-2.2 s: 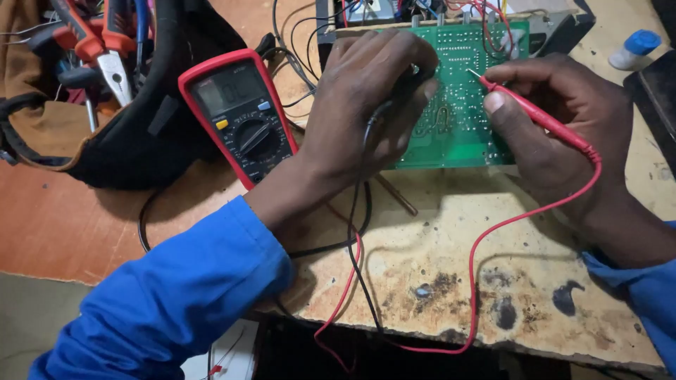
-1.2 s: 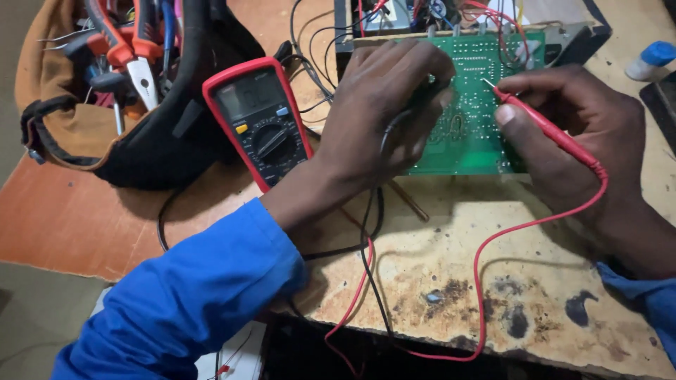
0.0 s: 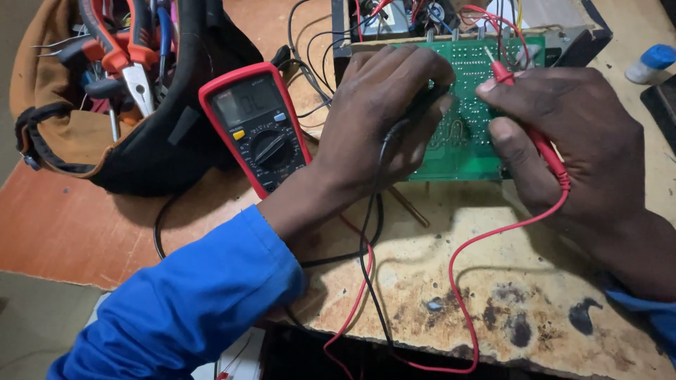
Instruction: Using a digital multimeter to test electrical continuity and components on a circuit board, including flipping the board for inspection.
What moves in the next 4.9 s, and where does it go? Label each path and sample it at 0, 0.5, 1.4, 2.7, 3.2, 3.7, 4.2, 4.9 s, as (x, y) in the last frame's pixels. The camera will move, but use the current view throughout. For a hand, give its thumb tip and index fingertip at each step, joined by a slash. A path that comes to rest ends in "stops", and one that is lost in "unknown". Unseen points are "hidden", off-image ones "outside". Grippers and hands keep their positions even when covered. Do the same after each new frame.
red multimeter probe: (531, 127) (524, 129) (541, 124) (599, 73) (538, 139) (533, 134) (533, 135) (546, 139)
right hand: (497, 122)/(487, 90) (492, 126)/(482, 97) (507, 115)/(498, 93) (510, 108)/outside (514, 115)/(512, 68) (494, 121)/(498, 84) (495, 123)/(495, 86) (498, 117)/(507, 94)

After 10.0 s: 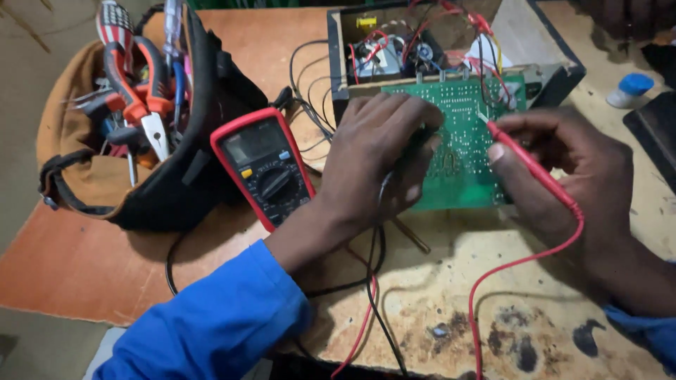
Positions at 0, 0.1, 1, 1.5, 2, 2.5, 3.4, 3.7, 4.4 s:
left hand: (434, 135)/(434, 132) (436, 138)/(433, 134) (452, 150)/(461, 115) (450, 146)/(465, 111) (451, 150)/(471, 116) (451, 148)/(471, 113) (452, 148)/(471, 113) (453, 150)/(470, 114) (450, 147)/(465, 112)

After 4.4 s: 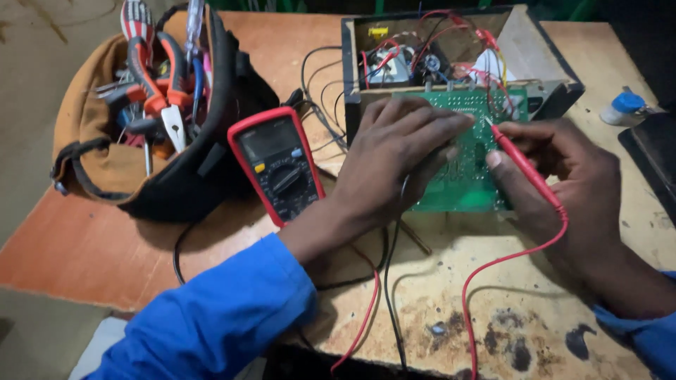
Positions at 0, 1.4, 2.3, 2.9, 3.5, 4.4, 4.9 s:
red multimeter probe: (528, 169) (518, 155) (510, 146) (505, 141) (499, 143) (515, 155) (507, 160)
black multimeter probe: (425, 161) (408, 152) (392, 147) (398, 154) (402, 155) (406, 161) (404, 162)
left hand: (456, 151)/(472, 118) (438, 127)/(436, 120) (409, 130)/(418, 120) (424, 131)/(428, 125) (427, 131)/(428, 124) (436, 137)/(438, 134) (437, 137)/(436, 136)
right hand: (493, 155)/(500, 131) (482, 137)/(480, 119) (484, 140)/(480, 116) (480, 140)/(478, 113) (477, 144)/(469, 118) (484, 145)/(480, 127) (476, 150)/(474, 138)

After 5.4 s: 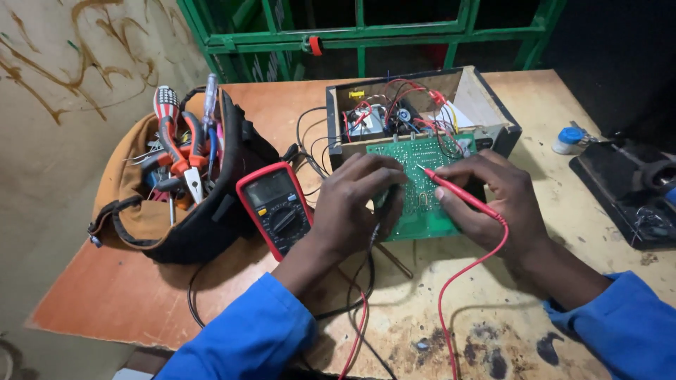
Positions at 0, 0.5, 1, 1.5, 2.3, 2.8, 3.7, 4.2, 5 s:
red multimeter probe: (465, 195) (460, 196) (460, 196) (468, 198) (461, 195) (444, 184) (451, 179) (428, 180) (431, 185)
black multimeter probe: (384, 206) (381, 202) (376, 196) (369, 191) (371, 198) (360, 190) (351, 187) (355, 188) (355, 191)
left hand: (399, 191)/(405, 183) (399, 188)/(404, 180) (399, 184)/(404, 180) (390, 182)/(398, 177) (388, 184)/(396, 188) (376, 175)/(379, 178) (365, 167)/(367, 172) (364, 171)/(368, 176) (372, 175)/(374, 178)
right hand: (439, 192)/(436, 175) (436, 195)/(434, 176) (436, 193)/(434, 175) (440, 190)/(436, 177) (434, 193)/(429, 175) (430, 185)/(420, 164) (434, 182)/(425, 163) (423, 186)/(407, 158) (426, 190)/(409, 165)

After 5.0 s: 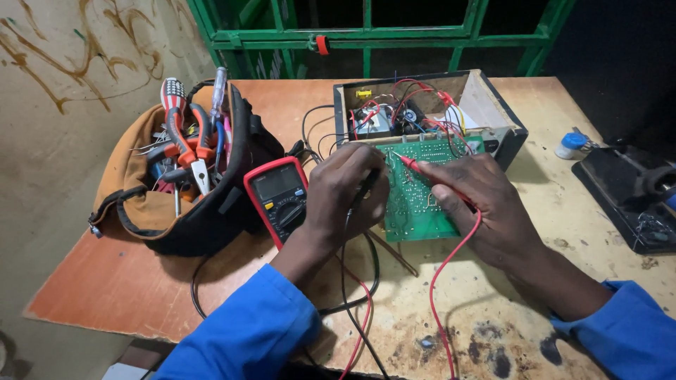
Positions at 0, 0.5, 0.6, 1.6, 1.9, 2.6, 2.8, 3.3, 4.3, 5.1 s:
red multimeter probe: (440, 183) (444, 183) (443, 183) (439, 181) (441, 184) (448, 190) (446, 192) (442, 194) (452, 196) (497, 187)
left hand: (381, 171)/(384, 174) (378, 170)/(382, 170) (376, 170)/(382, 170) (376, 175)/(381, 174) (373, 175)/(378, 175) (368, 182)/(367, 182) (369, 183)/(370, 184) (377, 183)/(376, 180) (376, 198)/(378, 193) (401, 179)/(403, 165)
right hand: (435, 188)/(419, 163) (442, 186)/(426, 166) (440, 186)/(423, 165) (434, 186)/(418, 158) (441, 190)/(424, 165) (443, 194)/(430, 177) (442, 196)/(427, 181) (437, 202)/(422, 181) (436, 199)/(430, 186) (467, 178)/(460, 166)

